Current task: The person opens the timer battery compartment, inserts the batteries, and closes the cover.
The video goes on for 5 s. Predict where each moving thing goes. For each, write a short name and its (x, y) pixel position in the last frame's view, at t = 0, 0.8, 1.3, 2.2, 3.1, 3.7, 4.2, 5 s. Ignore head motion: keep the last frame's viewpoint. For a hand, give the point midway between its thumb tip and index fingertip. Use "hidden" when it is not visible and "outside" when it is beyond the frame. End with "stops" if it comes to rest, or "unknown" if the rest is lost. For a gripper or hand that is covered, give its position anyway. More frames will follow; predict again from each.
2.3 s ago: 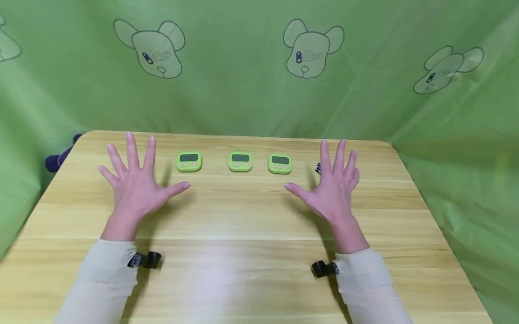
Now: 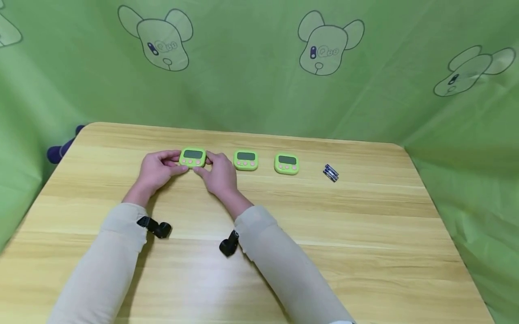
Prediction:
green digital timer: (192, 157) (193, 167) (204, 179) (233, 194) (235, 196) stops
green battery cover: hidden hidden hidden (242, 197) (244, 196) (243, 200) (246, 201) (258, 200)
left hand: (198, 160) (199, 170) (210, 180) (239, 185) (242, 191) stops
right hand: (214, 159) (217, 167) (228, 180) (255, 203) (255, 192) (253, 194) (254, 193) (270, 197)

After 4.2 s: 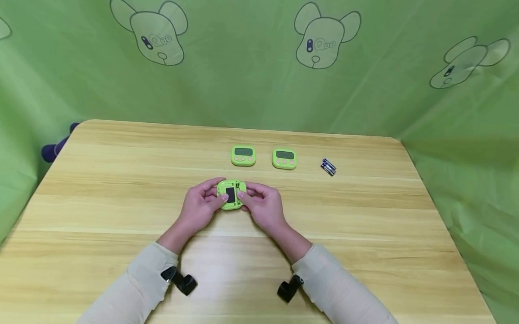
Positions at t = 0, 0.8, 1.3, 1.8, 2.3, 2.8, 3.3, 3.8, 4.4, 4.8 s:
green battery cover: (244, 196) (256, 195) (269, 196) stops
right hand: (252, 189) (268, 193) (281, 194) (289, 193) (323, 184) (334, 174) stops

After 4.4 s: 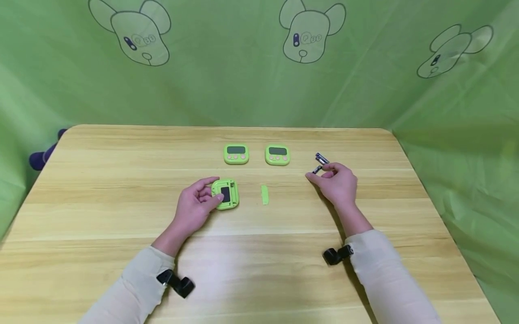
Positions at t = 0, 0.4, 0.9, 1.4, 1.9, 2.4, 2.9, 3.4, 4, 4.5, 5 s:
dark blue AAA battery: (317, 169) (317, 170) (317, 171) (306, 175) (282, 181) (254, 190) (238, 193) (233, 193) stops
right hand: (327, 171) (326, 171) (324, 172) (314, 175) (293, 182) (266, 191) (251, 194) (245, 195) stops

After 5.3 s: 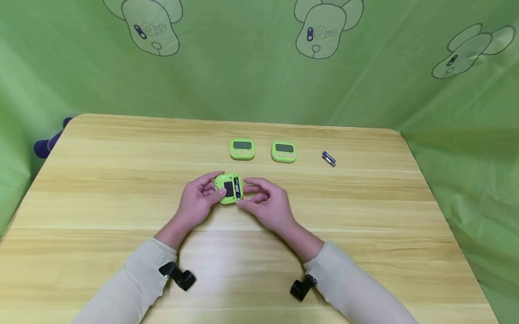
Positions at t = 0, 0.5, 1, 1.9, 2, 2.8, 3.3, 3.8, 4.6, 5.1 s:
green digital timer: (229, 189) (229, 189) (228, 188) (228, 189) (229, 189) (229, 193) (225, 188) (222, 186) (215, 167) (201, 157)
green battery cover: hidden (270, 186) (262, 192) (242, 185) (242, 186) (239, 193) (234, 186) (231, 185) hidden hidden
left hand: (238, 182) (238, 182) (238, 181) (238, 182) (238, 182) (239, 186) (235, 179) (229, 175) (218, 169) (205, 157)
right hand: (255, 191) (279, 183) (275, 188) (256, 182) (256, 183) (251, 189) (246, 182) (242, 188) (240, 166) (224, 159)

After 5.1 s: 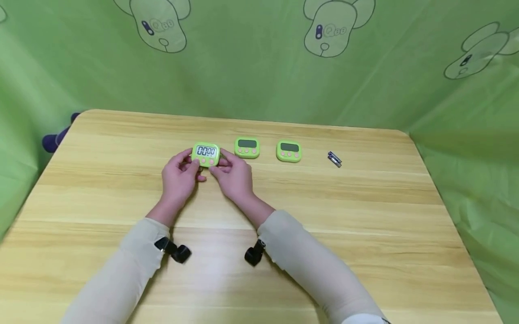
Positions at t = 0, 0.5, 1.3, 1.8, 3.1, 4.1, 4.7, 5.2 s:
green digital timer: (206, 155) (198, 146) stops
green digital timer: (247, 148) (247, 148) (247, 148) (247, 148) (247, 147) (248, 155) (249, 169) (244, 175)
left hand: (210, 155) (204, 147) (200, 144) (211, 155) (249, 151) (246, 157) (250, 168) (248, 167)
right hand: (229, 158) (221, 148) (221, 148) (233, 163) (267, 151) (270, 159) (268, 176) (265, 180)

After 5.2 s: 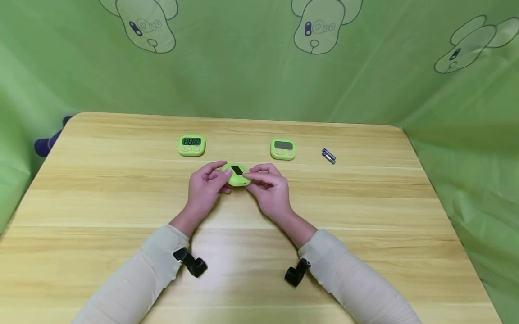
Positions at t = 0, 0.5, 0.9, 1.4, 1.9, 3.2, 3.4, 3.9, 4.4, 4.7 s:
green battery cover: (246, 176) (245, 177) (246, 179) (244, 181) (246, 181) (269, 185) stops
right hand: (259, 179) (260, 170) (257, 173) (256, 174) (257, 173) (281, 178) (288, 178) (329, 168) (337, 161) (334, 164)

